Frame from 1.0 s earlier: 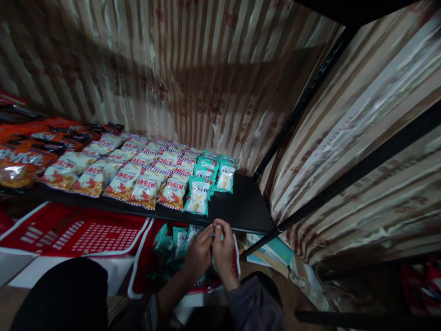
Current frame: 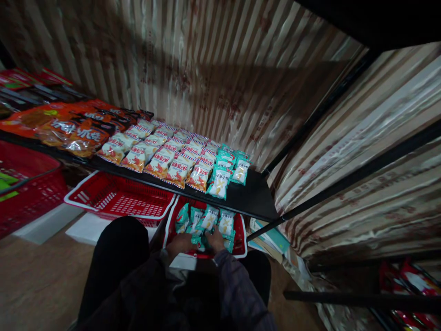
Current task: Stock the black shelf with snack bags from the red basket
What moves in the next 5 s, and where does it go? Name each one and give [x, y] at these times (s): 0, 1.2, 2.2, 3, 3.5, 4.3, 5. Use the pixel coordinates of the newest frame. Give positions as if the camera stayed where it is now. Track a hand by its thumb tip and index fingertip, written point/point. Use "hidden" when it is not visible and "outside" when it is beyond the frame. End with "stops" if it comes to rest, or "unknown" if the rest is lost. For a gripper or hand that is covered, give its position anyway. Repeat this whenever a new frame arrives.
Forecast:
teal and white snack bag: [198, 240] [199, 231] [218, 218] [216, 223] [224, 219] [223, 221] [210, 206]
left hand: [196, 247]/[192, 244] [197, 202]/[196, 216] [212, 205]/[207, 201] [216, 201]/[215, 200] [221, 210]/[216, 204] [224, 220]/[217, 215] [209, 204]/[205, 204]
right hand: [207, 233]/[211, 226] [213, 230]/[211, 225] [227, 229]/[226, 234] [235, 209]/[233, 206] [242, 204]/[238, 204] [240, 202]/[238, 204] [226, 221]/[223, 221]

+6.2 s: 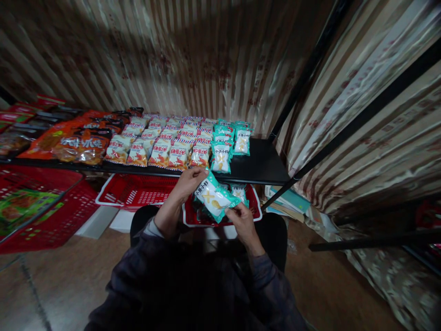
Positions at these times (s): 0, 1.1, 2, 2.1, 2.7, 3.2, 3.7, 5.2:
teal and white snack bag: [214, 197] [221, 183] [220, 191] [220, 191] [219, 191] [221, 192] [219, 197] [219, 202]
right hand: [226, 209]/[226, 209] [240, 201]/[239, 202] [229, 215]/[221, 210] [228, 215]/[221, 210] [235, 205]/[241, 202] [239, 204]/[242, 202] [235, 207]/[238, 204] [241, 210]/[237, 204]

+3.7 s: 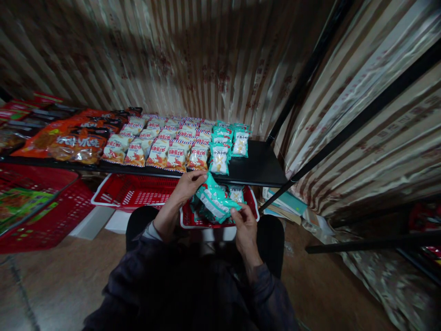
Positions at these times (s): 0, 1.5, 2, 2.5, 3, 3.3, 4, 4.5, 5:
teal and white snack bag: [216, 199] [217, 204] [215, 206] [211, 206] [210, 209] [215, 206] [230, 198] [246, 188] [255, 169]
left hand: [210, 177]/[209, 177] [208, 179]/[207, 182] [209, 183]/[210, 183] [208, 185]/[210, 186] [208, 191]/[211, 189] [206, 186]/[209, 186] [221, 181]/[215, 182] [236, 173]/[229, 179] [255, 167]/[245, 164]
right hand: [232, 209]/[235, 206] [238, 212]/[234, 206] [237, 215]/[233, 206] [230, 226]/[220, 209] [225, 227]/[217, 214] [230, 225]/[227, 208] [238, 214]/[239, 208] [255, 200]/[251, 197] unknown

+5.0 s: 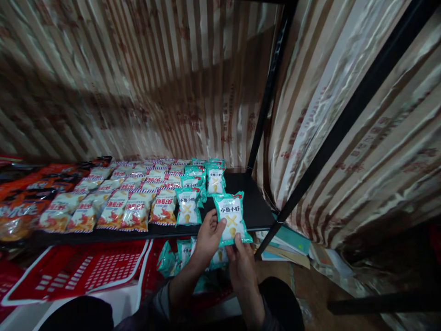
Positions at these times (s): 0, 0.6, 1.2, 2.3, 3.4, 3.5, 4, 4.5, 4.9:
teal and white snack bag: [230, 218] [222, 189] [220, 182] [219, 186] [218, 187] [219, 187] [219, 187] [216, 186] [215, 186]
left hand: [228, 218]/[220, 211] [219, 192]/[210, 184] [216, 188]/[209, 178] [217, 195]/[209, 185] [219, 196]/[213, 184] [218, 196]/[213, 184] [219, 197]/[212, 185] [217, 197]/[210, 186] [217, 197]/[209, 186]

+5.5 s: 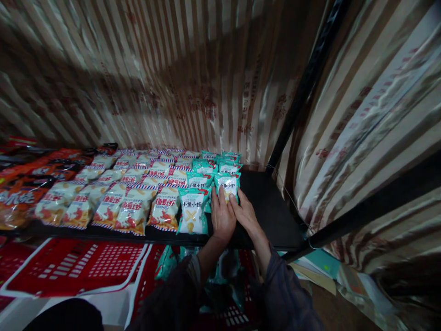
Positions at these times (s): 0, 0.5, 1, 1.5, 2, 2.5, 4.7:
teal and white snack bag: [227, 188] [229, 188] [230, 189] [228, 189] [230, 190] [229, 198] [229, 198]
left hand: [228, 201]/[221, 187] [230, 202]/[222, 187] [231, 202]/[223, 189] [232, 202]/[224, 190] [233, 210]/[232, 194] [219, 264]/[225, 258] [165, 280]/[169, 265]
right hand: [231, 195]/[232, 186] [231, 196]/[237, 184] [232, 196]/[238, 184] [232, 196]/[236, 183] [235, 197]/[241, 186] [219, 262]/[207, 249] [204, 302]/[207, 291]

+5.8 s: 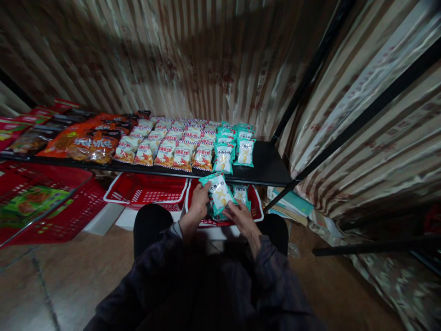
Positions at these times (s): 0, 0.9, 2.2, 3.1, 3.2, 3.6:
teal and white snack bag: [219, 193] [219, 195] [228, 196] [234, 195] stops
right hand: [228, 201]/[230, 200] [228, 204]/[235, 209] [246, 201]/[246, 204] [251, 200]/[252, 203] stops

